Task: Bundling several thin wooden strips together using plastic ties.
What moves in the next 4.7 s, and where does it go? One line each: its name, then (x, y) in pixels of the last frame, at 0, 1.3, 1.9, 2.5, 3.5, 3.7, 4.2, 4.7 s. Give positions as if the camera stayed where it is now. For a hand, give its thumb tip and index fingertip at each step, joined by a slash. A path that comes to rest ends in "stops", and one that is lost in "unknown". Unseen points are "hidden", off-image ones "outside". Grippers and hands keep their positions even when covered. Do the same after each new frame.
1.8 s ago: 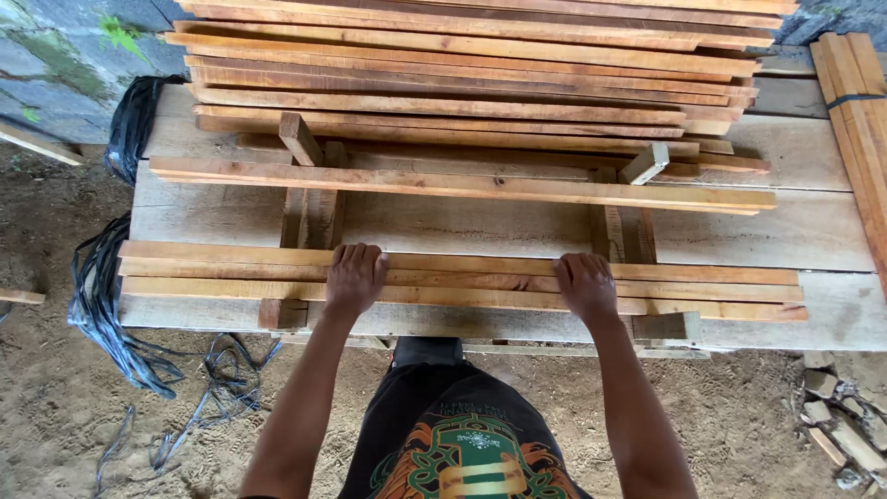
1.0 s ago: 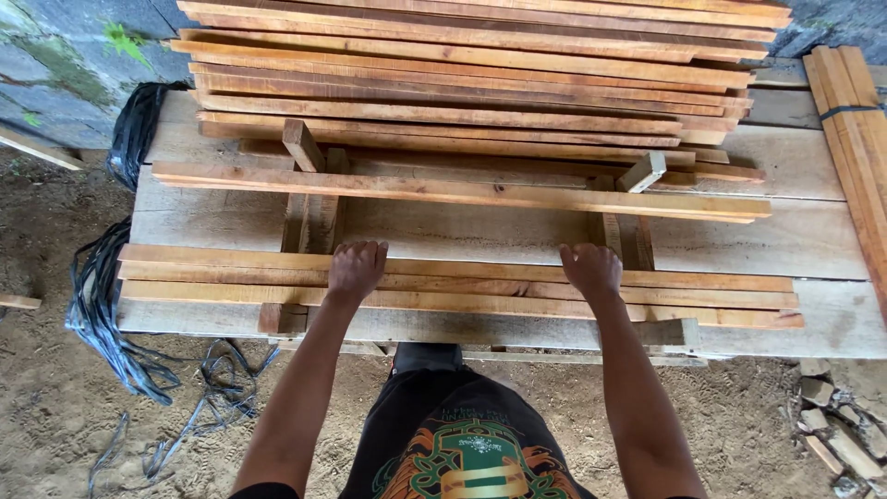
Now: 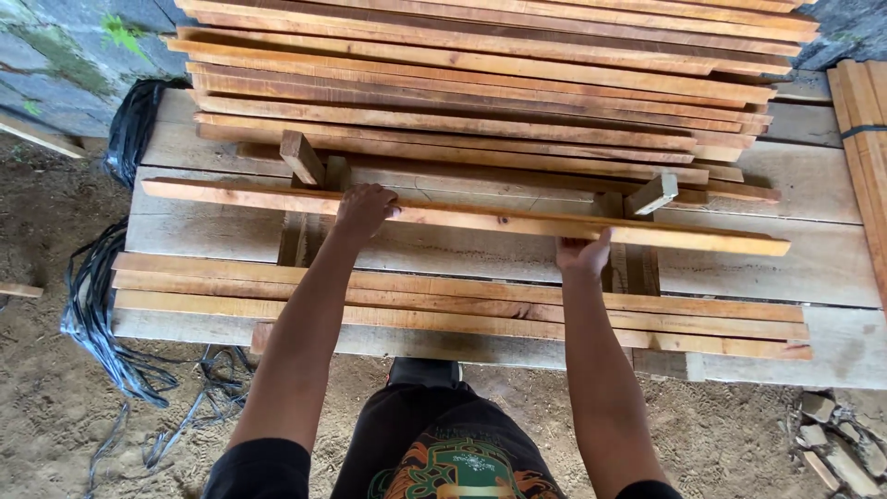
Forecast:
long thin wooden strips, stacked pair: (464, 218) (469, 234) (474, 236) (473, 239) (464, 242) (464, 250) stops
left hand: (392, 211)/(393, 198) (403, 221)/(387, 206) (405, 223)/(386, 226) (401, 225)/(391, 231) (406, 235)/(400, 227) (359, 233)/(353, 228) (270, 239)/(272, 211) (269, 238)/(269, 209)
right hand: (617, 229)/(593, 221) (556, 236)/(579, 228) (565, 236)/(576, 246) (568, 240)/(579, 249) (542, 245)/(560, 251) (478, 247)/(500, 248) (364, 242)/(398, 237) (363, 242)/(387, 228)

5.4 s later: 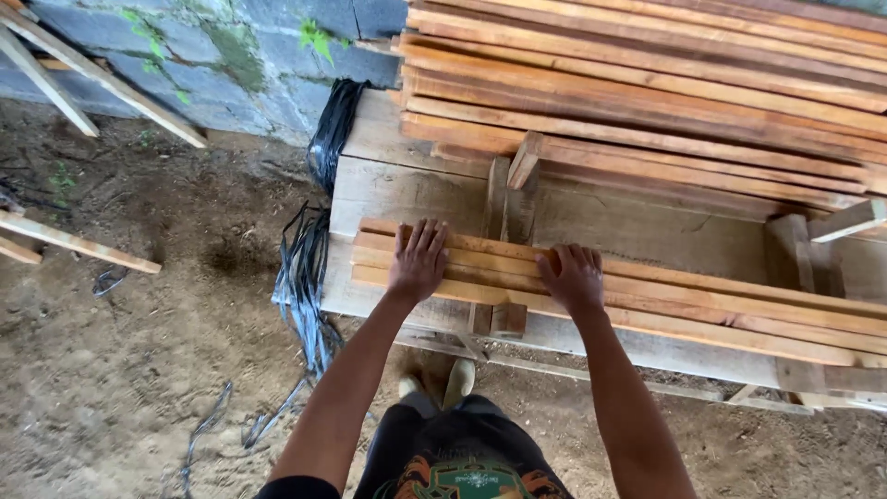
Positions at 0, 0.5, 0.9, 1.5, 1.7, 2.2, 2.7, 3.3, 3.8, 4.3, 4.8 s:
black plastic tie: hidden hidden (297, 262) (277, 267) (267, 262) (273, 245) (284, 202) (368, 200) (368, 256) (451, 282) (436, 281)
left hand: (447, 251)/(446, 225) (443, 262)/(446, 234) (312, 250)/(311, 247) (281, 256)/(277, 256) (268, 260)/(266, 258) (273, 248)/(270, 242) (284, 208)/(281, 199) (331, 258)/(331, 245) (338, 309)/(346, 306) (427, 339)/(441, 342) (436, 274)/(440, 284)
right hand: (537, 259)/(554, 251) (473, 264)/(499, 242) (469, 267)/(495, 243) (474, 266)/(498, 243) (472, 265)/(497, 238) (471, 265)/(498, 237) (464, 239)/(474, 214) (433, 115)/(417, 125) (400, 181)/(403, 192) (473, 211)/(480, 223) (453, 240)/(450, 237)

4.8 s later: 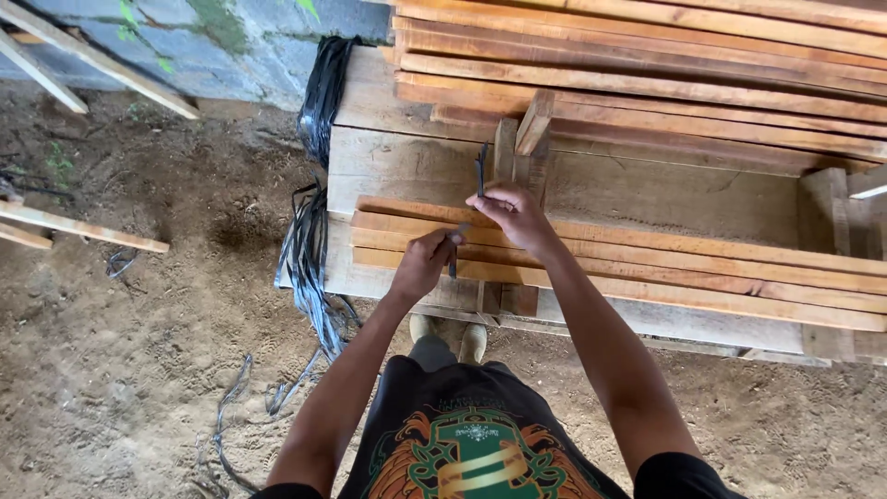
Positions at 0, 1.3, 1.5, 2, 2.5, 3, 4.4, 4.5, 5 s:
black plastic tie: (457, 247) (465, 230) (464, 226) (464, 226) (470, 227) (469, 237) (467, 216) stops
left hand: (457, 240)/(462, 250) (481, 194)/(472, 214) (473, 198)/(471, 213) (475, 199)/(484, 211) (483, 197)/(486, 218) (482, 214)/(482, 228) (465, 203)/(456, 213) (462, 198)/(461, 208) (461, 205)/(452, 211)
right hand: (474, 203)/(470, 199) (500, 193)/(490, 194) (506, 204)/(495, 195) (523, 170)/(526, 180) (491, 192)/(486, 195) (500, 218)/(487, 212) (491, 173)/(486, 175) (476, 168)/(470, 169) (471, 169)/(464, 173)

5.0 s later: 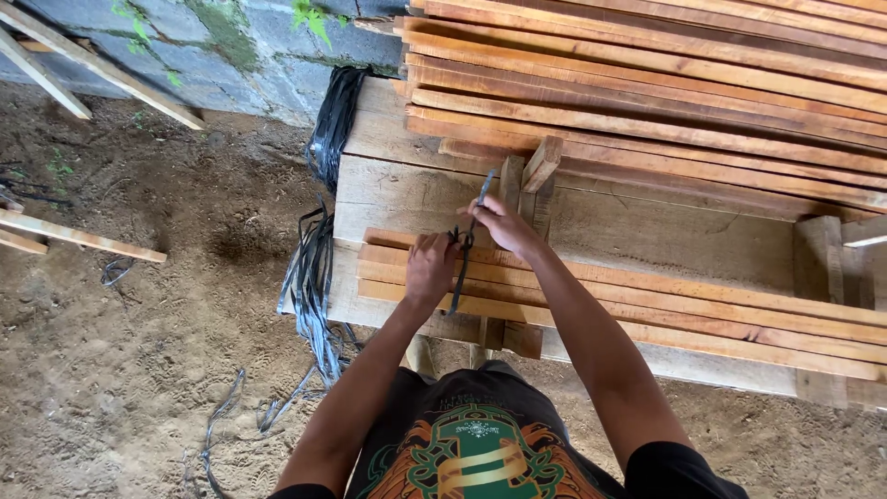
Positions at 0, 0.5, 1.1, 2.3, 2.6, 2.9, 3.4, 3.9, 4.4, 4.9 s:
black plastic tie: (464, 256) (456, 253) (456, 260) (473, 279) (473, 273) (476, 267) (471, 261) (477, 268) (477, 259) (479, 258)
left hand: (459, 244)/(450, 250) (452, 241)/(444, 247) (449, 231)/(454, 249) (469, 271)/(477, 280) (464, 285)/(463, 265) (481, 261)/(479, 263) (470, 242)/(477, 253) (473, 247)/(483, 253) (476, 257)/(487, 269) (477, 249)/(485, 263)
right hand: (471, 209)/(464, 212) (462, 203)/(459, 205) (478, 189)/(487, 199) (464, 204)/(466, 218) (477, 205)/(469, 221) (489, 215)/(485, 226) (470, 236)/(473, 238) (474, 238)/(480, 243) (466, 225)/(473, 239) (473, 212)/(478, 227)

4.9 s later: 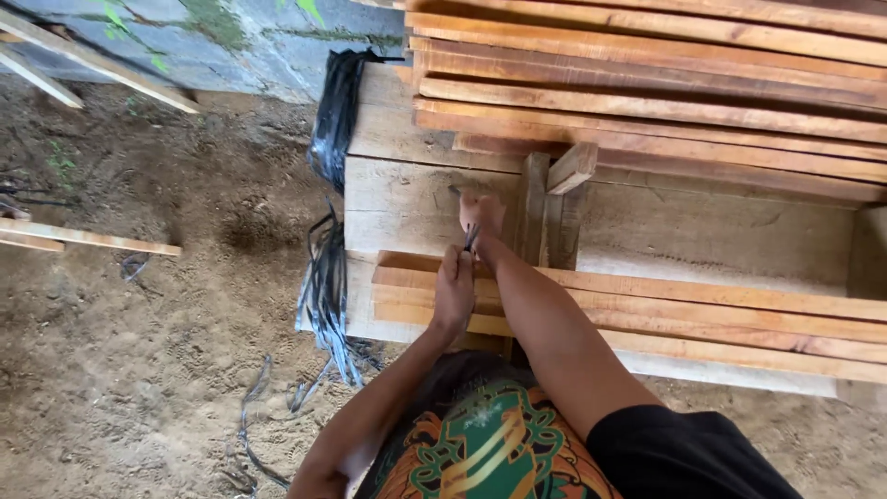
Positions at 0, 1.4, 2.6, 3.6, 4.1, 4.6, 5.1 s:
black plastic tie: (470, 249) (465, 263) (461, 263) (459, 273) (459, 270) (461, 274) (459, 267)
left hand: (463, 247)/(472, 262) (464, 235)/(468, 250) (466, 239)/(471, 245) (449, 233)/(450, 228) (462, 234)/(452, 249) (469, 232)/(464, 239) (471, 242)/(463, 236)
right hand: (464, 195)/(470, 211) (473, 194)/(473, 212) (492, 197)/(501, 212) (472, 277)/(458, 262) (472, 274)/(461, 259) (475, 279)/(459, 263) (481, 211)/(466, 216)

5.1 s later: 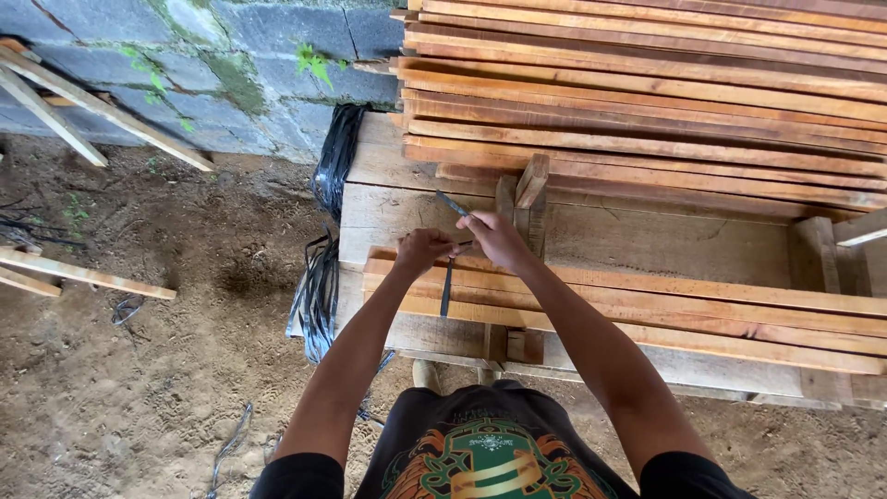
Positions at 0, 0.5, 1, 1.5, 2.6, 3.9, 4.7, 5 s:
bundle of thin wooden strips: (672, 317) (672, 317) (672, 317) (672, 317) (672, 317) (672, 317) (679, 313) (679, 301)
black plastic tie: (449, 269) (447, 266) (448, 273) (449, 275) (444, 274) (436, 280) (458, 287) (458, 287)
left hand: (460, 248)/(454, 245) (456, 249)/(454, 245) (456, 248)/(451, 248) (452, 256)/(454, 249) (441, 253)/(442, 249) (439, 266)/(437, 273) (396, 249)/(383, 258) (395, 242)/(395, 252)
right hand: (467, 216)/(455, 223) (455, 212)/(460, 208) (454, 254)/(450, 242) (454, 251)/(454, 255) (452, 251)/(462, 256) (438, 233)/(450, 233) (439, 217)/(452, 224) (439, 238)/(456, 257)

